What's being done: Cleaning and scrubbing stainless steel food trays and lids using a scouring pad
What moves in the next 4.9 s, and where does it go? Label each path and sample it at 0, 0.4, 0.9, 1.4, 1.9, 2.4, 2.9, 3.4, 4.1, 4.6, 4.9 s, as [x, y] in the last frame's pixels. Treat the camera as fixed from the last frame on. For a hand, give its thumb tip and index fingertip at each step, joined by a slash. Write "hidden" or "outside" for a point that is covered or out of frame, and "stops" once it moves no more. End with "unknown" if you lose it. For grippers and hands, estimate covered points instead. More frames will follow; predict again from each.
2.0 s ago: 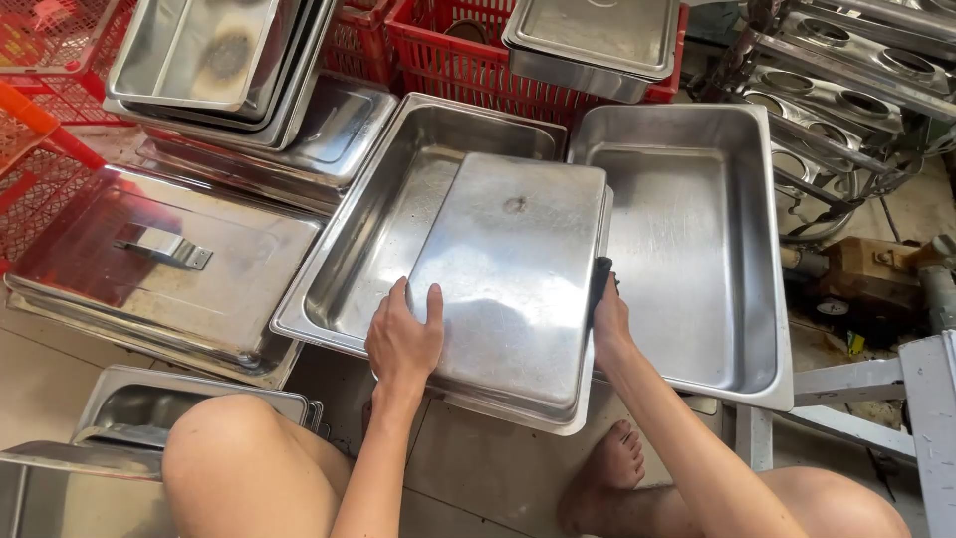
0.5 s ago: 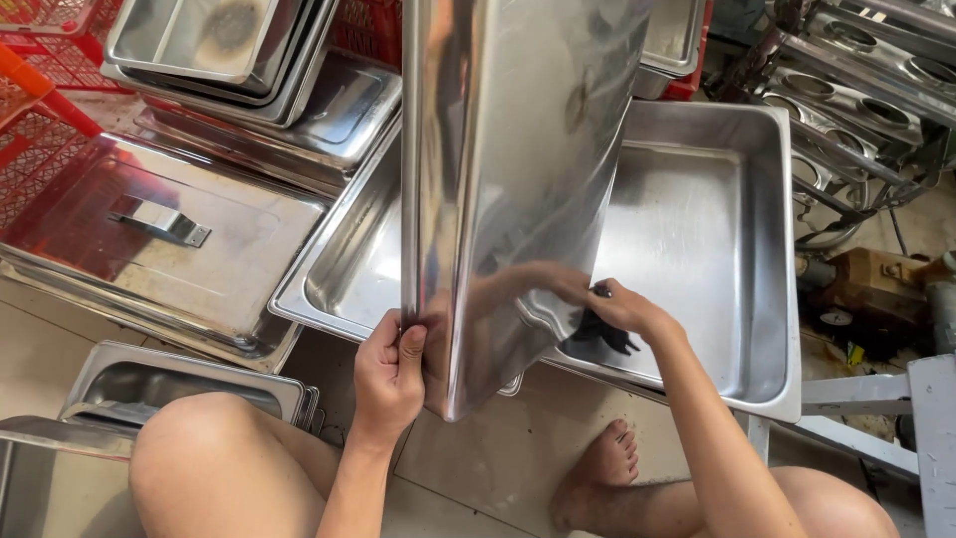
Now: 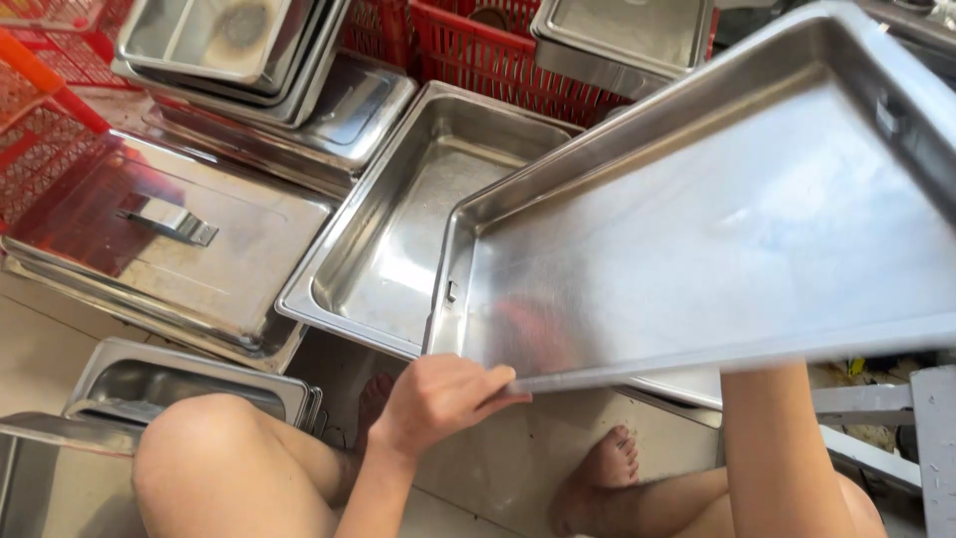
shallow steel tray with side slots: [702, 239] [636, 279] [579, 300] [559, 345] [792, 451] outside outside outside outside outside outside
left hand: [520, 383]/[504, 377] [472, 371]/[482, 372] [359, 295]/[367, 284] [378, 315]/[370, 297] [525, 334]/[525, 274] outside outside outside outside outside outside
right hand: [815, 221]/[789, 196] [802, 276]/[838, 227] [775, 281]/[771, 280] [743, 350]/[775, 316] outside outside unknown

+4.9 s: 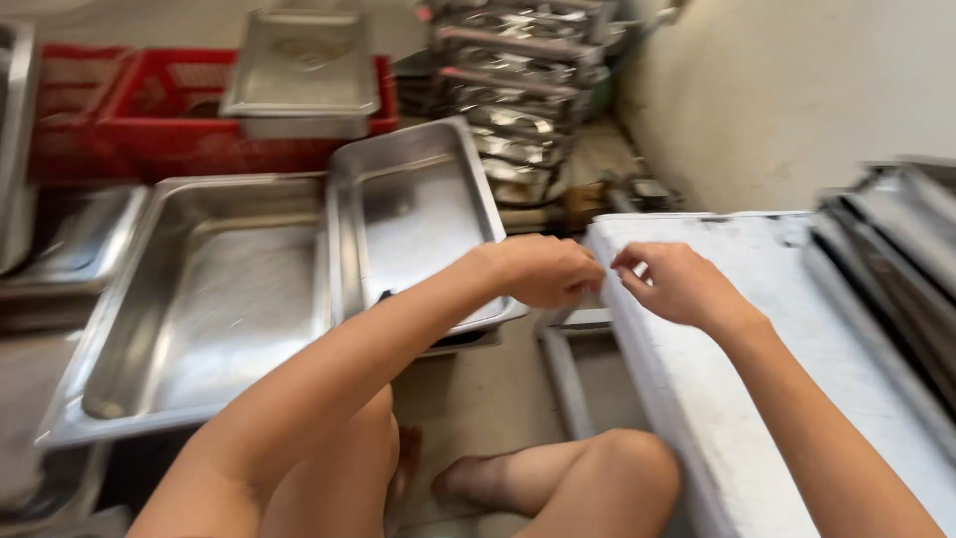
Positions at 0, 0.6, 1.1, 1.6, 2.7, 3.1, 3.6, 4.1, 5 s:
steel tray with two scorch marks: outside outside outside outside outside outside outside [197, 331] [236, 303]
black scouring pad: [387, 296] [387, 296] [387, 296] [387, 296] [387, 296] [387, 296] [387, 296] [406, 297] [434, 297]
left hand: [573, 290]/[585, 295] [215, 307]/[234, 302] [26, 292]/[35, 278] outside outside outside outside [119, 369]/[132, 368] [193, 365]/[195, 364]
right hand: [627, 275]/[625, 274] [292, 311]/[293, 308] [137, 302]/[145, 301] outside outside/[9, 240] outside [223, 229]/[231, 220] [347, 256]/[348, 271] [415, 265]/[435, 258]

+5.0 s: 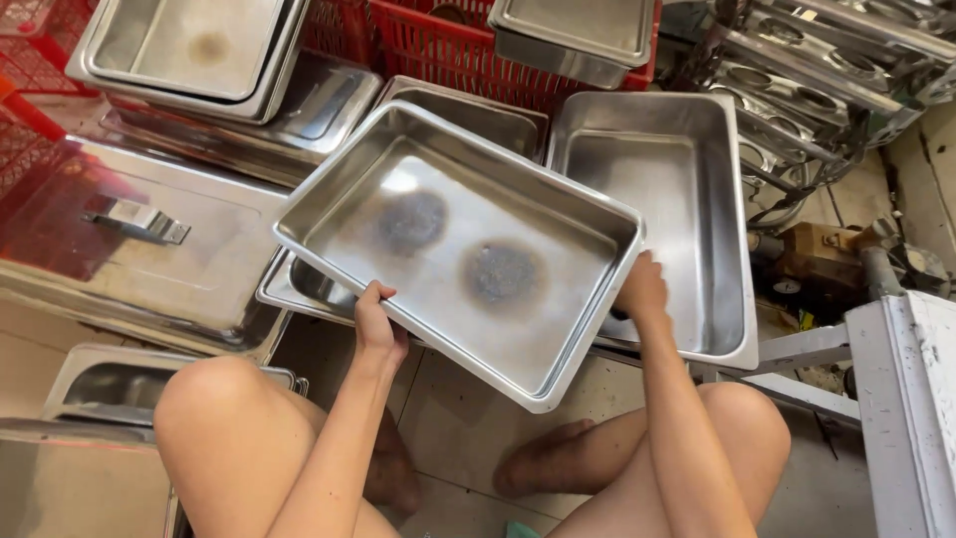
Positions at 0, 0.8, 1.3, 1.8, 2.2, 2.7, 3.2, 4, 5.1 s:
steel tray with two scorch marks: [459, 250] [479, 256] [497, 233] [497, 213] [513, 262] [511, 236] [504, 222] [514, 236] [520, 245]
black scouring pad: [620, 311] [557, 258] [500, 202] [491, 209] [509, 244] [532, 187] [495, 192] [542, 178] [528, 176]
left hand: [391, 289]/[382, 280] [418, 267]/[404, 264] [425, 229]/[413, 225] [443, 230]/[419, 201] [437, 253]/[431, 224] [436, 267]/[435, 241] [431, 253]/[434, 233] [436, 238]/[440, 243] [414, 233]/[436, 256]
right hand: [615, 268]/[636, 266] [570, 278]/[581, 242] [518, 229]/[521, 208] [474, 246]/[481, 207] [490, 284]/[495, 242] [497, 209]/[524, 183] [486, 225]/[487, 199] [505, 203]/[531, 177] [502, 205]/[511, 184]

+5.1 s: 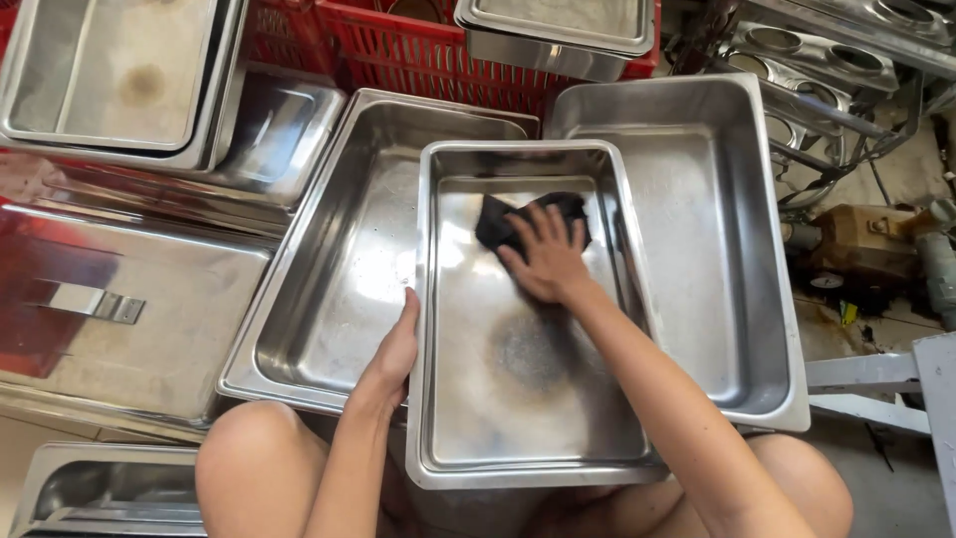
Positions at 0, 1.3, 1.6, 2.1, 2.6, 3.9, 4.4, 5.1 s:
black scouring pad: [530, 223] [488, 216] [510, 276] [543, 204] [528, 281] [525, 190] [566, 226] [510, 276]
left hand: [401, 295]/[432, 309] [409, 273]/[418, 259] [420, 277]/[420, 268] [438, 273]/[432, 263] [445, 283]/[424, 272] [446, 294]/[421, 265] [445, 309]/[427, 263] [414, 274]/[415, 271]
right hand: [502, 249]/[512, 219] [456, 251]/[457, 211] [490, 322]/[490, 270] [503, 233]/[527, 196] [491, 324]/[505, 271] [492, 223]/[502, 194] [526, 268]/[550, 223] [502, 316]/[503, 285]

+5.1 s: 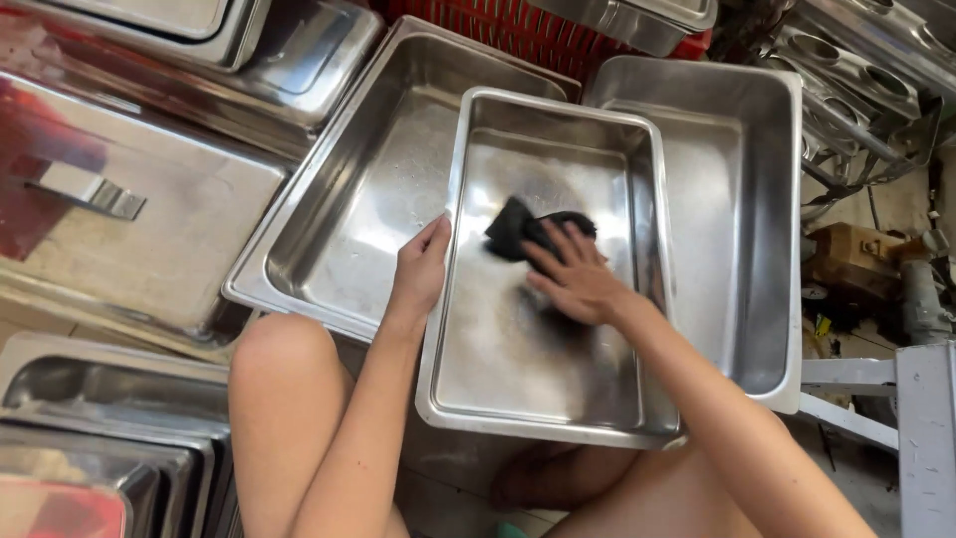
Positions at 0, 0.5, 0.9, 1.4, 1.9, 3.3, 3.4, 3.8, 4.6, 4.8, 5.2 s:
steel tray with two scorch marks: [551, 265] [553, 269] [553, 264] [554, 264] [552, 261] [552, 262] [552, 263] [552, 258] [562, 264] [575, 264] [567, 270]
black scouring pad: [538, 236] [499, 237] [509, 202] [513, 186] [540, 171] [578, 403] [612, 408] [596, 220] [500, 142] [493, 164] [483, 255]
left hand: [447, 217]/[444, 216] [441, 216]/[443, 220] [438, 213]/[443, 220] [445, 214]/[445, 220] [449, 221]/[444, 220] [456, 225]/[451, 223] [456, 226]/[450, 223] [463, 262]/[443, 227] [473, 263]/[459, 225] stops
right hand: [525, 274]/[527, 246] [470, 283]/[476, 248] [468, 244]/[482, 207] [465, 219]/[486, 186] [498, 208]/[519, 177] [569, 364]/[600, 423] [589, 360]/[628, 420] [576, 250]/[603, 233] [470, 171]/[481, 158] [481, 198]/[483, 187] [487, 286]/[482, 277]

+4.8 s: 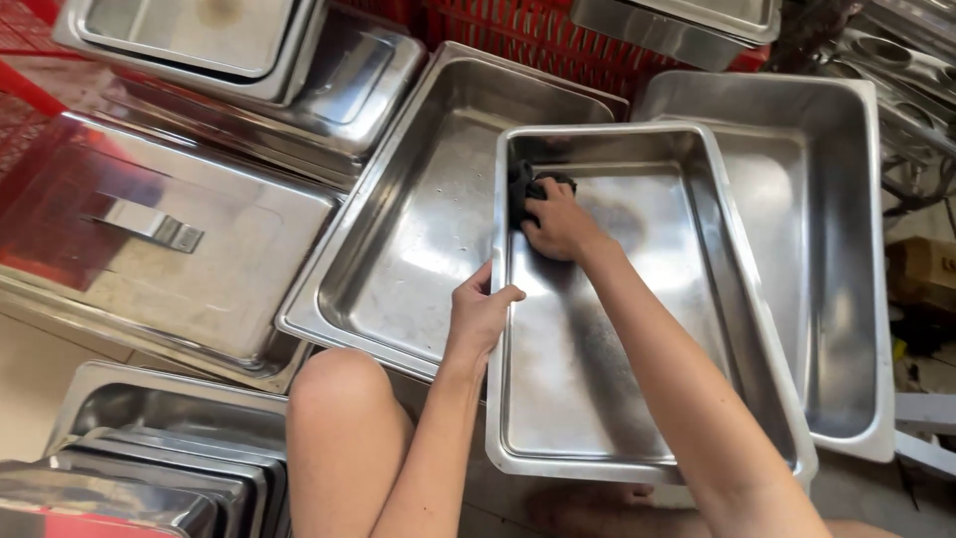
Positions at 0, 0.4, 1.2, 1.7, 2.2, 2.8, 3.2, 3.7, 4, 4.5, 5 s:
black scouring pad: [538, 193] [530, 287] [667, 382] [576, 221] [613, 228] [568, 274] [552, 323] [601, 288] [650, 233] [563, 176] [569, 270]
left hand: [520, 295]/[499, 259] [519, 298]/[503, 261] [528, 268]/[505, 252] [510, 253]/[506, 256] [512, 255]/[506, 258] [515, 261]/[506, 258] [512, 293]/[515, 260] [514, 271]/[514, 251] [524, 296]/[515, 267] [527, 326]/[535, 299] [522, 317]/[524, 281]
right hand: [525, 227]/[527, 215] [534, 320]/[528, 309] [655, 380]/[682, 381] [553, 259]/[568, 237] [608, 219]/[632, 207] [567, 266]/[580, 256] [528, 340]/[545, 312] [552, 320]/[571, 301] [607, 227]/[628, 222] [521, 210]/[526, 177] [563, 327]/[562, 304]

